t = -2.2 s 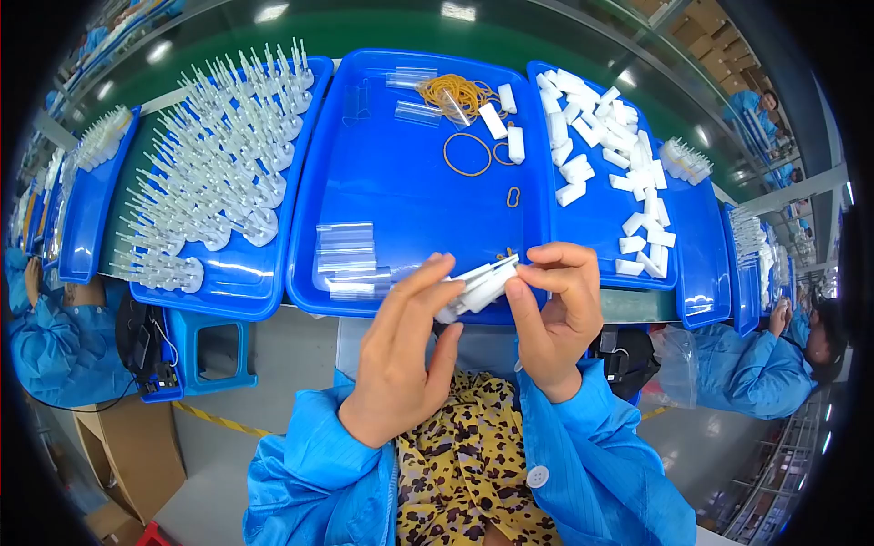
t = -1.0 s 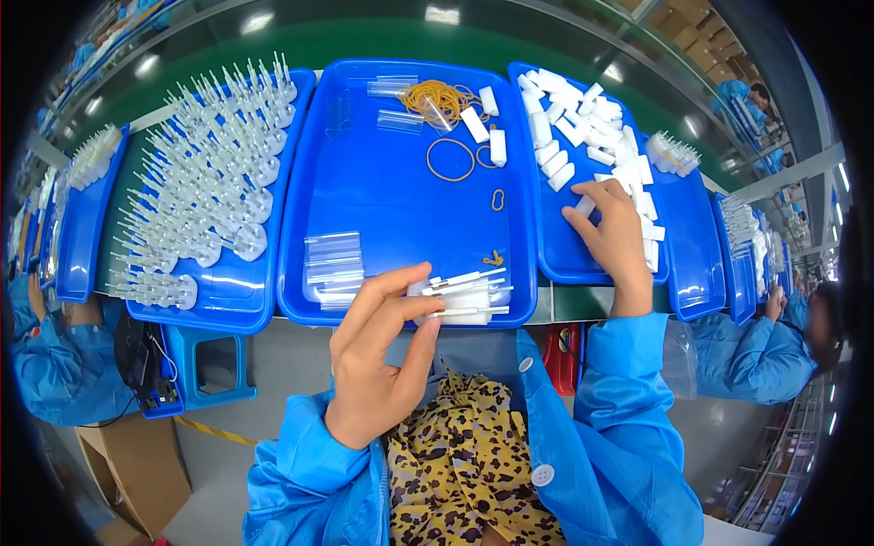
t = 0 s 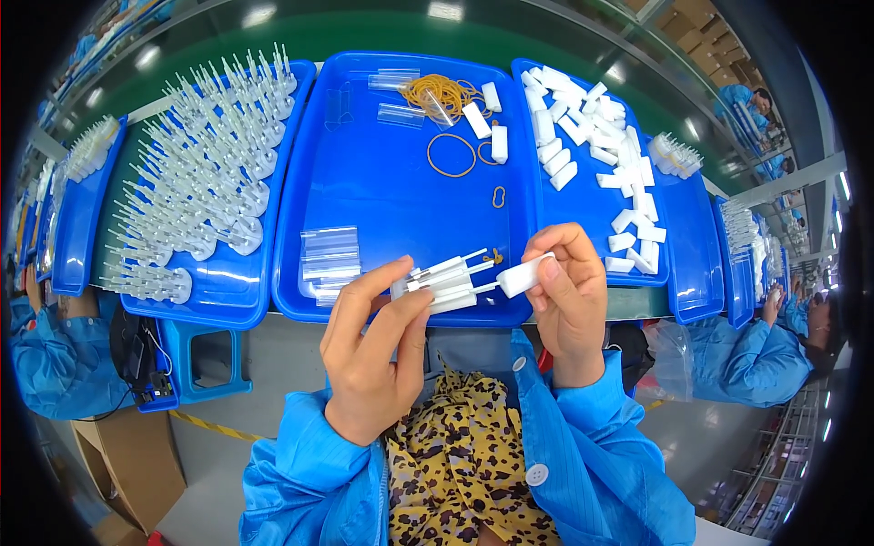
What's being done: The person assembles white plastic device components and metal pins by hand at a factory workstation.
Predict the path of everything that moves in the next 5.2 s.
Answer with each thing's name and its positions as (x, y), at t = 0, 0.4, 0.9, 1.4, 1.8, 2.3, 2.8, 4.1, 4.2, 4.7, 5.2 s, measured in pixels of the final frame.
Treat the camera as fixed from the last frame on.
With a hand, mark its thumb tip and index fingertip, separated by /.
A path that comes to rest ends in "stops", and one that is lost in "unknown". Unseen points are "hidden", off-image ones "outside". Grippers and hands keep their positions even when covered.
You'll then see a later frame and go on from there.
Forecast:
round plastic holder with white pins: (437, 288) (436, 286) (432, 283) (435, 282) (457, 280) (460, 285) (453, 288) (447, 274) (446, 279) (450, 287) (450, 289)
white wedge-shaped block: (524, 276) (520, 276) (488, 279) (489, 277) (472, 289) hidden hidden hidden hidden hidden hidden
white wedge-shaped block: (564, 176) (564, 176) (564, 176) (564, 176) (564, 176) (564, 176) (567, 195) hidden hidden hidden hidden
white wedge-shaped block: (557, 162) (557, 162) (557, 162) (557, 162) (557, 162) (557, 162) (557, 162) (557, 162) (556, 166) (554, 244) (526, 288)
left hand: (422, 312)/(425, 294) (419, 312)/(425, 295) (418, 306)/(420, 291) (424, 306)/(423, 296) (434, 316)/(441, 295) (431, 315)/(443, 287) (426, 302)/(427, 290) (419, 311)/(427, 270) (419, 312)/(424, 272) (435, 307)/(434, 295) (430, 306)/(432, 297)
right hand: (544, 261)/(537, 245) (539, 260)/(555, 251) (509, 277)/(520, 264) (508, 276)/(521, 263) (496, 293)/(503, 282) (585, 189)/(583, 168) (567, 202)/(576, 196) (574, 175)/(567, 150) (572, 182)/(567, 161) (565, 245)/(558, 227) (542, 283)/(553, 269)

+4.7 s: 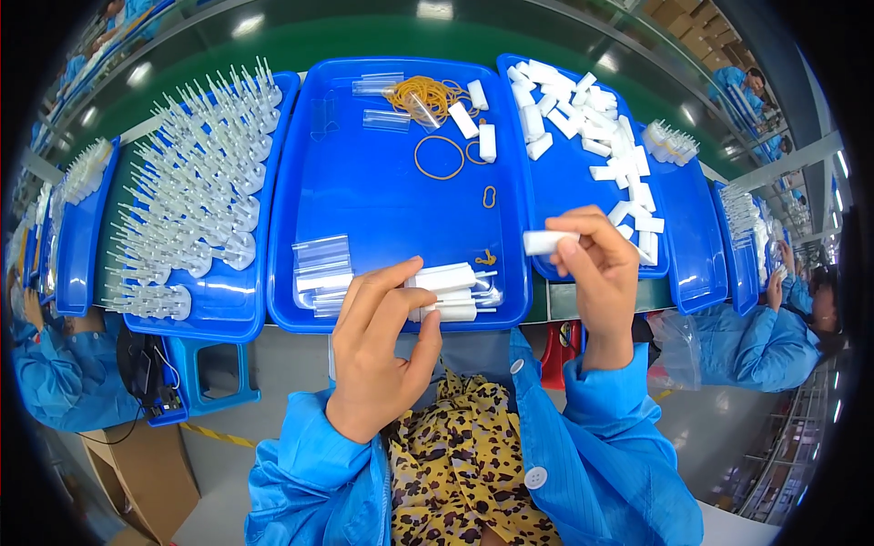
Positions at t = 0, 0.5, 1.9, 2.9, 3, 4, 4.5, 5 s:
round plastic holder with white pins: (442, 293) (443, 295) (441, 319) (304, 343) (284, 339) (301, 303) (393, 289) (409, 282)
white wedge-shaped block: (548, 243) (521, 289) hidden hidden hidden hidden hidden hidden
clear plastic sleeve: hidden hidden hidden hidden hidden (435, 232) (529, 261) (476, 334)
left hand: (429, 313)/(427, 302) (424, 313)/(424, 304) (435, 351)/(439, 287) (338, 360)/(298, 283) (317, 356)/(274, 278) (325, 329)/(274, 295) (409, 318)/(403, 290) (421, 312)/(417, 279)
right hand: (559, 244)/(551, 226) (537, 284)/(548, 268) (376, 350)/(374, 290) (308, 383)/(301, 244) (323, 355)/(323, 226) (451, 248)/(461, 228) (553, 238)/(541, 232) (497, 306)/(477, 280)

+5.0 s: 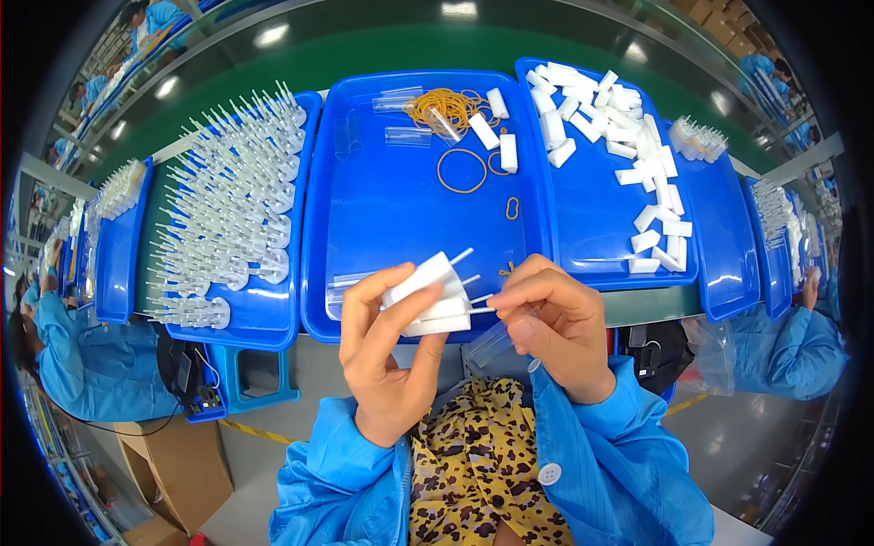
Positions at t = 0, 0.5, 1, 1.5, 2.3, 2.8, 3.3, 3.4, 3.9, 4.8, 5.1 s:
round plastic holder with white pins: (429, 296) (433, 306) (435, 306) (436, 307) (454, 299) (465, 301) (470, 307) (468, 308) (456, 312) (323, 310) (284, 315)
clear plastic sleeve: (489, 347) (521, 306) (501, 314) (500, 309) (502, 274) (502, 266) (488, 289) (481, 301) (468, 312) hidden hidden
left hand: (441, 324)/(435, 294) (451, 333)/(436, 303) (457, 330)/(443, 306) (457, 330)/(455, 301) (455, 325)/(447, 303) (463, 331)/(431, 286) (472, 336)/(407, 293) (475, 341)/(402, 293) (469, 344)/(382, 278) (304, 353)/(283, 307) (266, 359)/(248, 299)
right hand: (509, 320)/(490, 295) (537, 290)/(518, 272) (524, 303)/(510, 277) (520, 304)/(513, 278) (508, 274)/(525, 242) (441, 337)/(514, 224) (447, 337)/(499, 255) (449, 336)/(493, 266) (477, 318)/(486, 280) (430, 262)/(415, 230) (404, 278)/(387, 254)

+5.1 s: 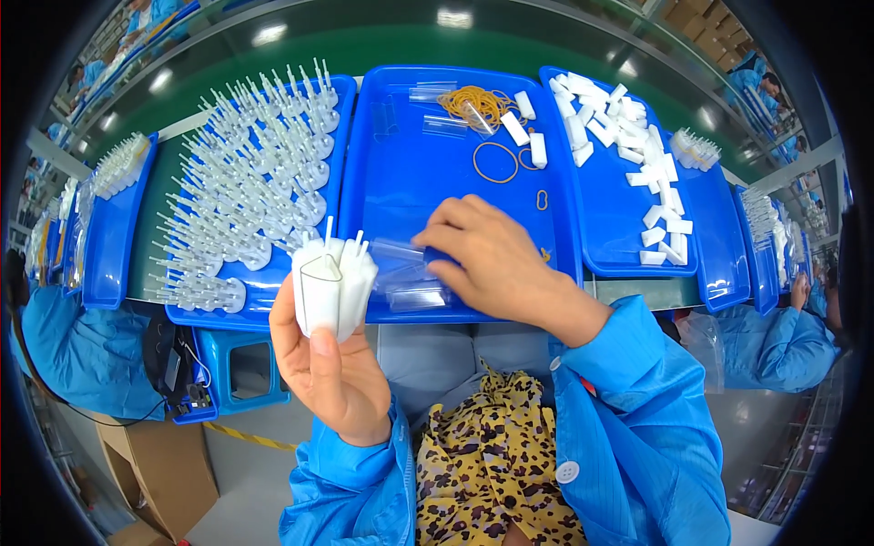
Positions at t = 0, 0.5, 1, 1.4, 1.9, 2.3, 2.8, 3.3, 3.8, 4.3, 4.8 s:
round plastic holder with white pins: (332, 287) (329, 294) (346, 296) (396, 298) (441, 295) (462, 286) (464, 297) (463, 297) (463, 298) (488, 287) (510, 277)
clear plastic sleeve: (397, 253) (407, 242) (457, 219) (532, 243) (560, 252) (536, 322) (531, 303) (538, 294) (538, 293) (542, 261) (528, 267)
left hand: (311, 334)/(285, 270) (302, 334)/(280, 283) (328, 336)/(299, 290) (401, 333)/(352, 299) (458, 326)/(415, 290) (472, 313)/(451, 274) (487, 327)/(476, 297) (485, 326)/(480, 294) (483, 319)/(494, 298) (482, 325)/(483, 285) (494, 317)/(484, 280)
right hand: (442, 261)/(426, 236) (434, 264)/(433, 241) (462, 242)/(464, 220) (539, 248)/(535, 223) (592, 245)/(556, 220) (552, 314)/(509, 266) (540, 294)/(518, 281) (557, 284)/(538, 258) (545, 294)/(536, 261) (535, 271)/(556, 215) (498, 311)/(548, 233)

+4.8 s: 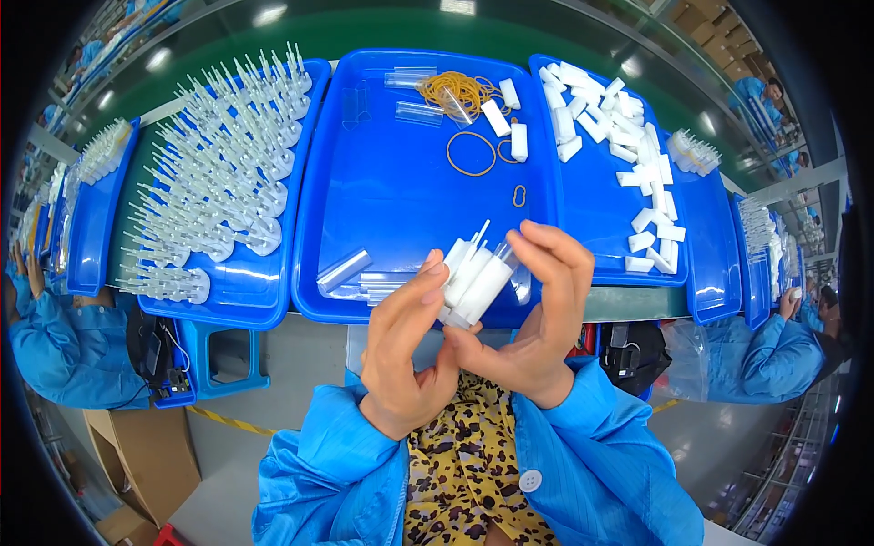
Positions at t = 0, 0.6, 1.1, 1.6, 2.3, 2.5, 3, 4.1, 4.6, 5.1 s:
round plastic holder with white pins: (471, 283) (465, 280) (470, 289) (459, 286) (457, 289) (439, 297) (445, 315) (431, 296) stops
clear plastic sleeve: (419, 115) (419, 115) (419, 115) (419, 115) (419, 115) (419, 115) (412, 113) (528, 283) (500, 293) (497, 295)
left hand: (455, 322)/(437, 287) (462, 324)/(432, 265) (471, 335)/(444, 265) (446, 325)/(457, 298) (461, 330)/(449, 297) (448, 332)/(430, 306) (460, 352)/(447, 322) (440, 325)/(436, 301) (440, 320)/(434, 297) (443, 320)/(452, 300)
right hand: (458, 317)/(515, 237) (485, 303)/(503, 248) (492, 297)/(509, 268) (515, 279)/(512, 247) (476, 331)/(489, 298) (518, 307)/(516, 268) (430, 120)/(425, 103) (552, 269)/(550, 238) (528, 289)/(527, 264) (514, 294)/(517, 265)

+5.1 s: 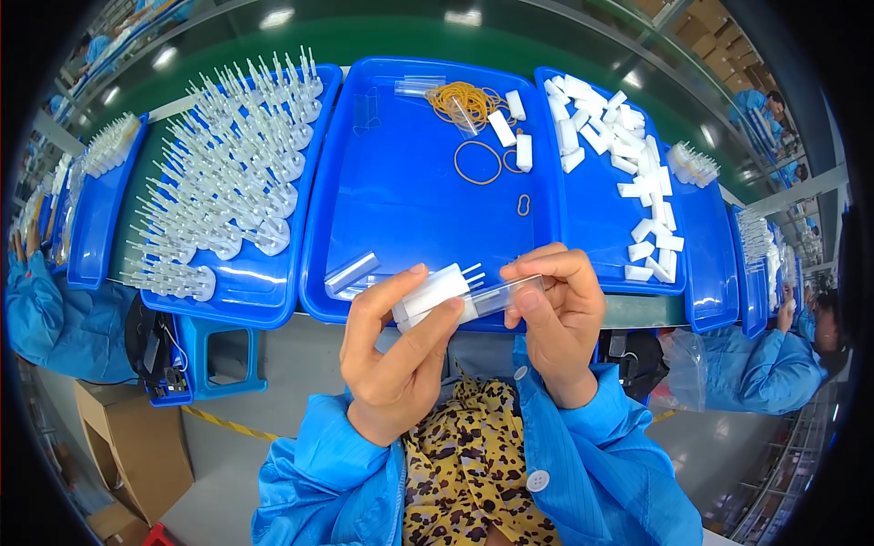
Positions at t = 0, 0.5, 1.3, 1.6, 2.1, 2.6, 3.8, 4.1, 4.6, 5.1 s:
round plastic holder with white pins: (436, 299) (459, 291) (474, 292) (449, 284) (427, 315) (430, 306) (450, 295) (438, 309) (460, 311) (453, 296)
clear plastic sleeve: (503, 296) (503, 252) (489, 290) (466, 284) hidden hidden hidden hidden hidden hidden
clear plastic sleeve: (463, 116) (463, 116) (463, 116) (463, 116) (460, 112) (527, 141) (542, 312) (540, 300) (547, 286) (540, 301)
left hand: (448, 322)/(458, 301) (450, 330)/(452, 289) (470, 329)/(424, 274) (442, 325)/(420, 266) (407, 351)/(383, 326) (424, 346)/(387, 308) (451, 331)/(445, 300) (432, 335)/(427, 300) (456, 331)/(450, 308) (461, 326)/(457, 303)
right hand: (518, 296)/(521, 268) (485, 295)/(536, 216) (462, 323)/(502, 257) (469, 332)/(488, 232) (463, 125)/(474, 116) (531, 154)/(526, 130) (574, 311)/(495, 287) (569, 290)/(530, 267) (555, 297)/(548, 254) (558, 310)/(544, 270)

